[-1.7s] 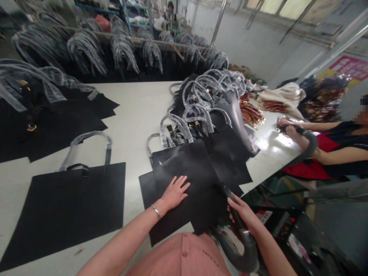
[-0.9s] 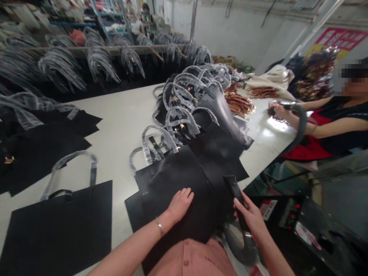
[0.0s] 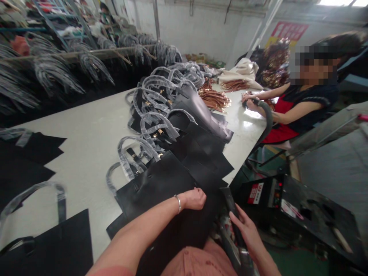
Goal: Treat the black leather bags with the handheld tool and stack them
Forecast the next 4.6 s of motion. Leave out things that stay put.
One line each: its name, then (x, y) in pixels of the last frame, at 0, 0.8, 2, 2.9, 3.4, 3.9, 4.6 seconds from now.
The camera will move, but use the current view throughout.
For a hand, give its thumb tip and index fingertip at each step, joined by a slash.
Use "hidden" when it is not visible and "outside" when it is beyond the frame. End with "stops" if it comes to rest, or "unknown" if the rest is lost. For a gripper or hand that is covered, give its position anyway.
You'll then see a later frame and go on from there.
black handheld nozzle tool with hose: (233, 212) (225, 210) (213, 205) (211, 200) (240, 185) (244, 174) (255, 187)
left hand: (203, 201)/(201, 197) (199, 186)/(202, 185) (190, 191)/(193, 186) (189, 190)/(192, 184) (207, 174)/(209, 168) (213, 169)/(214, 165) (234, 169)/(231, 171)
right hand: (230, 211)/(233, 202) (222, 211)/(223, 200) (209, 204)/(209, 194) (211, 203)/(207, 193) (239, 182)/(235, 177) (242, 170)/(240, 168) (257, 181)/(254, 185)

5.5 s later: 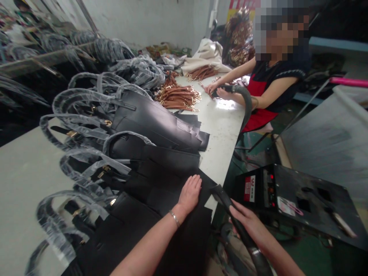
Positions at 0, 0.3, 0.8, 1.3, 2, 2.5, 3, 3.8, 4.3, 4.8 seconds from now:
black handheld nozzle tool with hose: (232, 210) (232, 204) (235, 197) (238, 199) (246, 219) (245, 214) (232, 213) (219, 201) (214, 202) (180, 237)
black leather bag with wrapped handles: (135, 244) (135, 244) (135, 244) (135, 244) (135, 244) (135, 244) (135, 244) (135, 244) (135, 244) (139, 274)
left hand: (198, 187)/(202, 179) (198, 187)/(202, 179) (199, 190)/(200, 180) (200, 198)/(202, 194) (215, 197)/(213, 198) (218, 191)/(218, 193) (194, 189)/(198, 181) (196, 197)/(200, 187) (209, 233)/(206, 215) (138, 254)/(133, 237)
right hand: (229, 204)/(226, 197) (228, 198)/(226, 193) (230, 193)/(231, 186) (233, 194)/(235, 186) (244, 214)/(245, 208) (244, 213)/(247, 206) (230, 211)/(228, 204) (214, 194)/(214, 189) (211, 203)/(217, 193) (175, 259)/(183, 223)

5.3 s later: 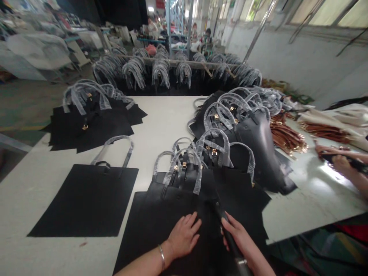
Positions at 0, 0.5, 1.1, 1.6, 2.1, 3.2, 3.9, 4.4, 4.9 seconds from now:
black handheld nozzle tool with hose: (227, 228) (223, 219) (218, 221) (205, 213) (185, 212) (158, 211) (185, 213) (180, 207) (187, 206)
black leather bag with wrapped handles: (182, 234) (181, 224) stops
left hand: (195, 236)/(201, 221) (197, 237)/(201, 220) (206, 239)/(207, 220) (201, 236)/(204, 223) (192, 239)/(195, 228) (187, 233)/(187, 215) (181, 230)/(183, 215) (182, 230)/(184, 218) (175, 220)/(179, 210)
right hand: (220, 214)/(221, 208) (217, 212)/(219, 206) (213, 225)/(218, 212) (199, 214)/(204, 201) (178, 211)/(182, 199) (151, 210)/(154, 200) (177, 209)/(185, 199) (171, 206)/(178, 197) (179, 203)/(188, 194)

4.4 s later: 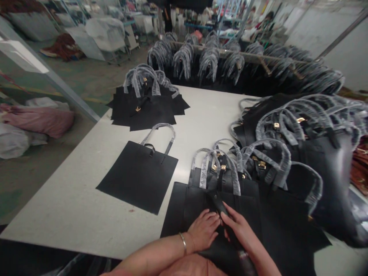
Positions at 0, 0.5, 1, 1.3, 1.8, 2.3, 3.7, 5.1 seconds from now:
black handheld nozzle tool with hose: (224, 215) (233, 217) (231, 226) (230, 227) (228, 226) (228, 223) (254, 245) (246, 248)
black leather bag with wrapped handles: (221, 228) (221, 228) (221, 228) (221, 228) (221, 228) (221, 228) (221, 228) (213, 224)
left hand: (219, 236)/(222, 224) (212, 222)/(217, 215) (204, 194)/(202, 197) (206, 196)/(204, 197) (204, 187)/(206, 189) (223, 175)/(222, 173) (225, 216)/(220, 224) (197, 193)/(197, 190)
right hand: (218, 211)/(218, 202) (228, 211)/(230, 203) (231, 229)/(232, 219) (231, 228)/(233, 219) (227, 229)/(228, 218) (229, 229)/(229, 217) (261, 262)/(256, 239) (251, 261)/(248, 240)

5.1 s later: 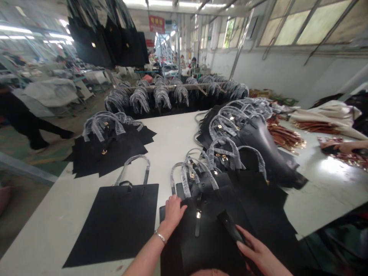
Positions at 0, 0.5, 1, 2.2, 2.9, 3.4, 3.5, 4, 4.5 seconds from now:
black handheld nozzle tool with hose: (233, 232) (249, 233) (266, 234) (214, 212) (201, 205) (191, 211) (189, 210) (186, 209) (214, 210)
black leather bag with wrapped handles: (208, 230) (202, 201) (210, 229) (203, 228) stops
left hand: (184, 207)/(183, 204) (176, 191)/(185, 189) (214, 210)/(215, 205) (209, 236)/(210, 222) (209, 235)/(210, 223) (210, 234)/(209, 229) (210, 233)/(208, 227) (208, 234)/(210, 228) (196, 196)/(193, 190)

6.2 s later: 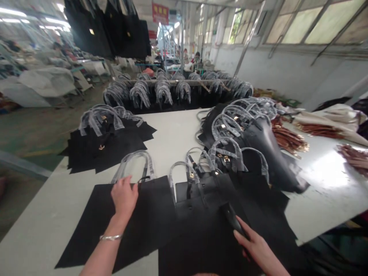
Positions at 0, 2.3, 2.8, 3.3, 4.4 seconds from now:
black handheld nozzle tool with hose: (235, 222) hidden hidden (258, 247) (216, 202)
black leather bag with wrapped handles: (131, 222) hidden hidden hidden (108, 217)

